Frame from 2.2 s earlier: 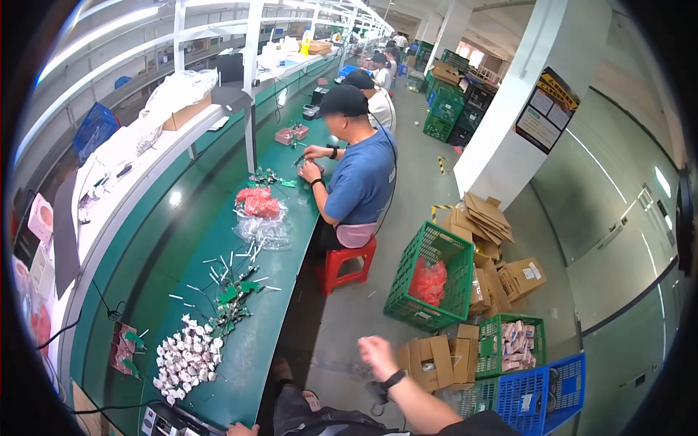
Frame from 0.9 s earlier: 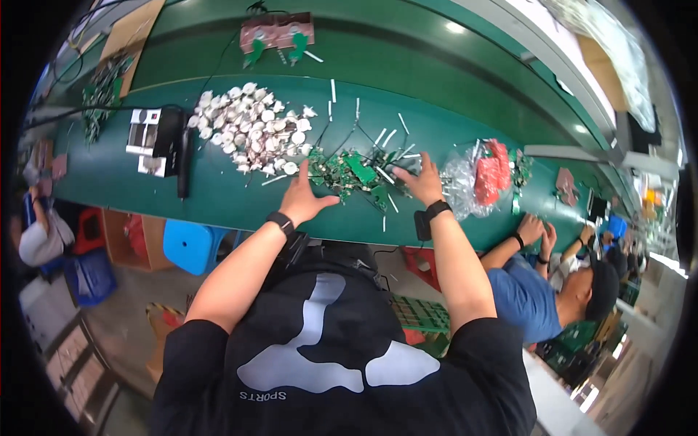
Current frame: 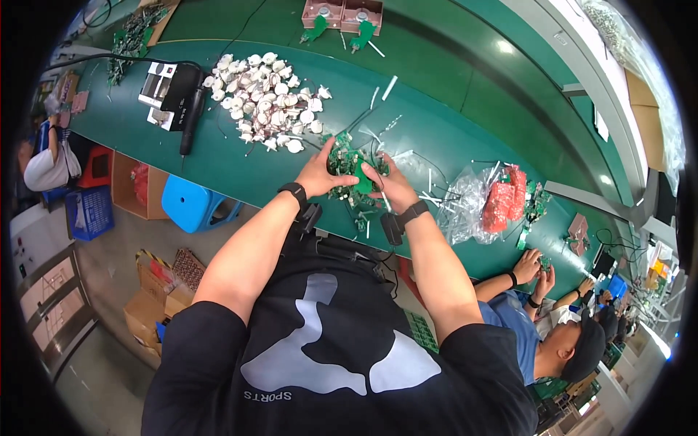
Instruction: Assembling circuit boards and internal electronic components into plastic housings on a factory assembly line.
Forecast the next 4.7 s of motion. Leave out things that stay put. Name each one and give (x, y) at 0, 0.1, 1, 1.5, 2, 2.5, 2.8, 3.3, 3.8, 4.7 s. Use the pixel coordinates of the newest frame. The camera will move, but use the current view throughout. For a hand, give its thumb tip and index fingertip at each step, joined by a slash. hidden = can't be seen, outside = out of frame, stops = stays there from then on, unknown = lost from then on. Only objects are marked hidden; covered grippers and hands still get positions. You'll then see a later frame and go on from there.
bunch of green circuit boards with wires: (356, 169) (354, 171) (355, 206) (352, 205) (353, 217) (355, 222) (312, 223) (221, 247) (137, 196) hidden
left hand: (354, 180)/(331, 135) (358, 184)/(335, 142) (352, 208)/(340, 167) (341, 206)/(328, 157) (355, 230)/(352, 199) (355, 232)/(355, 210) (316, 242)/(323, 217) (245, 261)/(253, 236) (154, 195)/(162, 180) (170, 255)/(174, 255)
right hand: (363, 164)/(378, 155) (361, 163)/(373, 156) (372, 191)/(382, 181) (390, 221)/(401, 217) (363, 200)/(367, 197) (368, 197)/(361, 198) (326, 203)/(327, 204) (228, 233)/(244, 231) (140, 176)/(160, 171) (165, 197)/(180, 194)

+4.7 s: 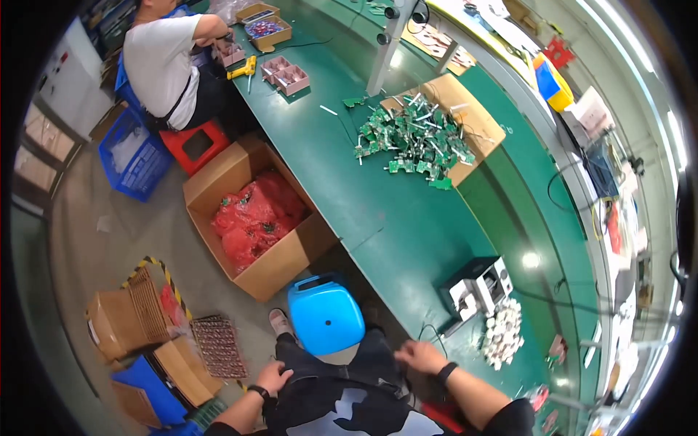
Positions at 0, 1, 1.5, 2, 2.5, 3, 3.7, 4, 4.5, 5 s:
red bubble wrap packet: hidden hidden hidden hidden (253, 258) (260, 211) (404, 248) (400, 244) (388, 270) (395, 265)
left hand: (290, 371)/(283, 367) (255, 294)/(248, 297) (263, 263)/(256, 265) (290, 241)/(283, 238) (252, 253)/(247, 244) (246, 209)/(242, 201) (394, 248)/(399, 230) (394, 246)/(402, 239) (392, 257)/(402, 259) (396, 255)/(406, 264)
right hand: (393, 355)/(404, 358) (389, 307)/(397, 303) (360, 266)/(372, 253) (384, 289)/(401, 263) (387, 291)/(402, 261) (366, 277)/(380, 262) (402, 246)/(410, 237) (400, 262)/(405, 262) (395, 284)/(390, 294) (393, 284)/(398, 282)

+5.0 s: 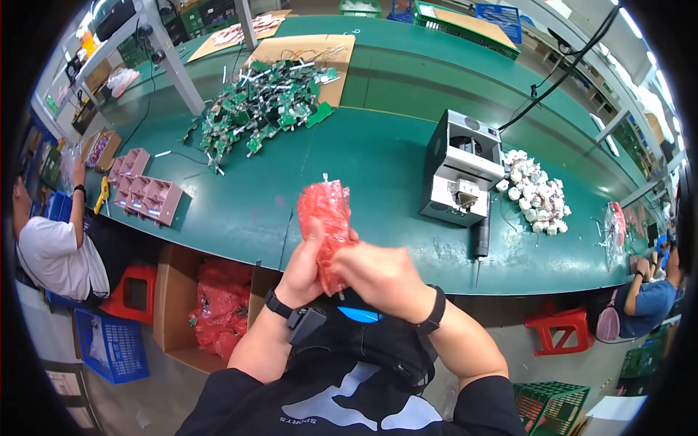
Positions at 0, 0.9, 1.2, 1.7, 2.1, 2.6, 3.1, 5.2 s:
red bubble wrap packet: (327, 232) (324, 242) (325, 249) (320, 254) (320, 252) (325, 247) (307, 220) hidden
left hand: (314, 219)/(348, 221) (284, 224)/(325, 218) (299, 226)/(322, 217) (309, 227)/(331, 226) (313, 225)/(332, 228) (316, 211)/(334, 220) (276, 188)/(309, 183) (343, 235)/(327, 209)
right hand: (344, 257)/(346, 248) (340, 228)/(343, 220) (341, 230)/(343, 234) (336, 251)/(341, 241) (341, 259)/(345, 262) (345, 257)/(353, 256) (330, 221)/(329, 226) unknown

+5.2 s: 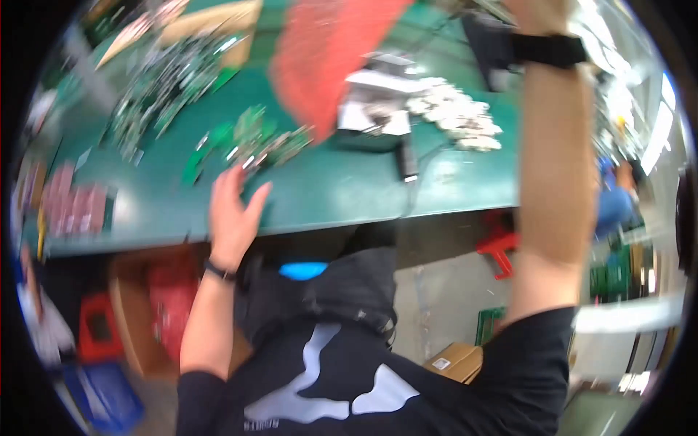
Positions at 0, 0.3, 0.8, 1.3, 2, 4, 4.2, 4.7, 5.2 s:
red bubble wrap packet: hidden (246, 278) (322, 307) (383, 305) (357, 351) (406, 312) (385, 302) (356, 279) (368, 299)
small green circuit board: hidden hidden hidden (348, 246) hidden (427, 304) (367, 231) hidden hidden
left hand: (252, 195)/(231, 174) (262, 211)/(240, 143) (378, 308)/(382, 300) (333, 250)/(325, 251) (295, 222)/(284, 226) (421, 311)/(434, 302) (360, 246)/(373, 213) (300, 214)/(292, 159) (361, 302)/(369, 295)

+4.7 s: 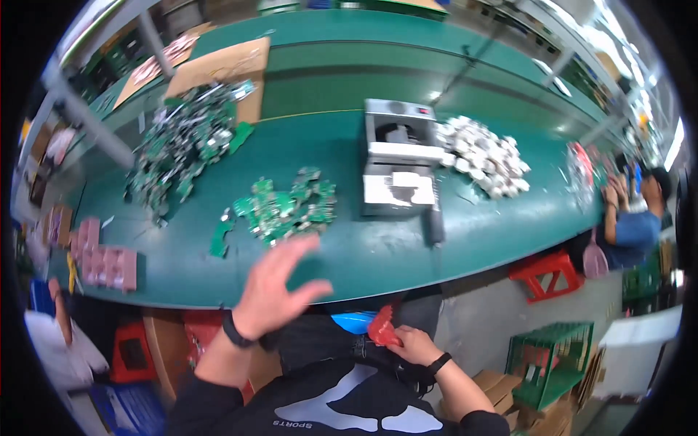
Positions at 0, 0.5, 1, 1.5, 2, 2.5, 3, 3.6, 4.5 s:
red bubble wrap packet: (383, 327) (394, 344) (463, 344) (478, 401) (470, 392) (486, 356) (589, 376) hidden hidden
left hand: (324, 295)/(312, 242) (388, 346)/(396, 338) (472, 326)/(473, 328) (498, 392)/(507, 391) (496, 372)/(486, 389) (511, 328)/(501, 340) (596, 372)/(599, 359) (508, 266)/(500, 259) (490, 380)/(476, 388)
right hand: (385, 350)/(385, 338) (409, 348)/(409, 341) (465, 360)/(475, 351) (486, 410)/(485, 387) (470, 394)/(489, 387) (503, 351)/(486, 334) (593, 371)/(588, 361) (590, 379)/(586, 378) (574, 361)/(567, 368)

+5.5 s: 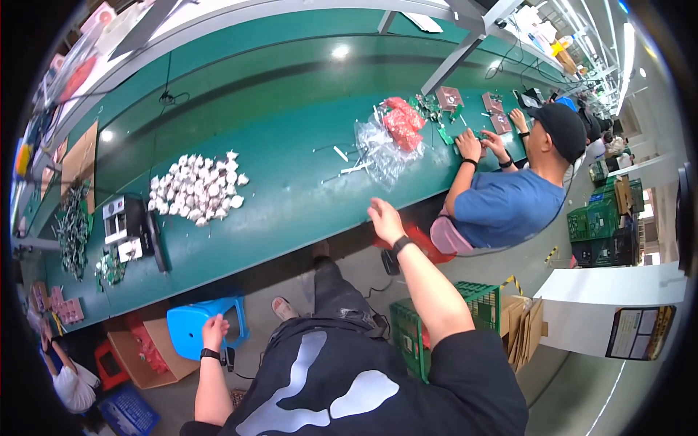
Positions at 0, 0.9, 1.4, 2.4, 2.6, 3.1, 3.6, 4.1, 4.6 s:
bunch of black wires with white sleeves: (346, 163) (346, 163) (346, 163) (355, 170) (350, 170) (346, 165) (318, 163) (307, 176) (263, 179)
left hand: (218, 315)/(221, 318) (359, 137)/(355, 136) (355, 157)/(349, 158) (341, 155)/(334, 147) (341, 194)/(337, 174) (337, 182)/(335, 175) (313, 176)/(315, 177) (309, 187)/(316, 189) (262, 180)/(269, 180)
right hand: (368, 208)/(371, 199) (391, 165)/(398, 154) (369, 157)/(371, 162) (373, 170)/(369, 175) (356, 178)/(352, 184) (399, 158)/(399, 164) (384, 180)/(386, 189) (304, 196)/(304, 206) (319, 197)/(318, 206)

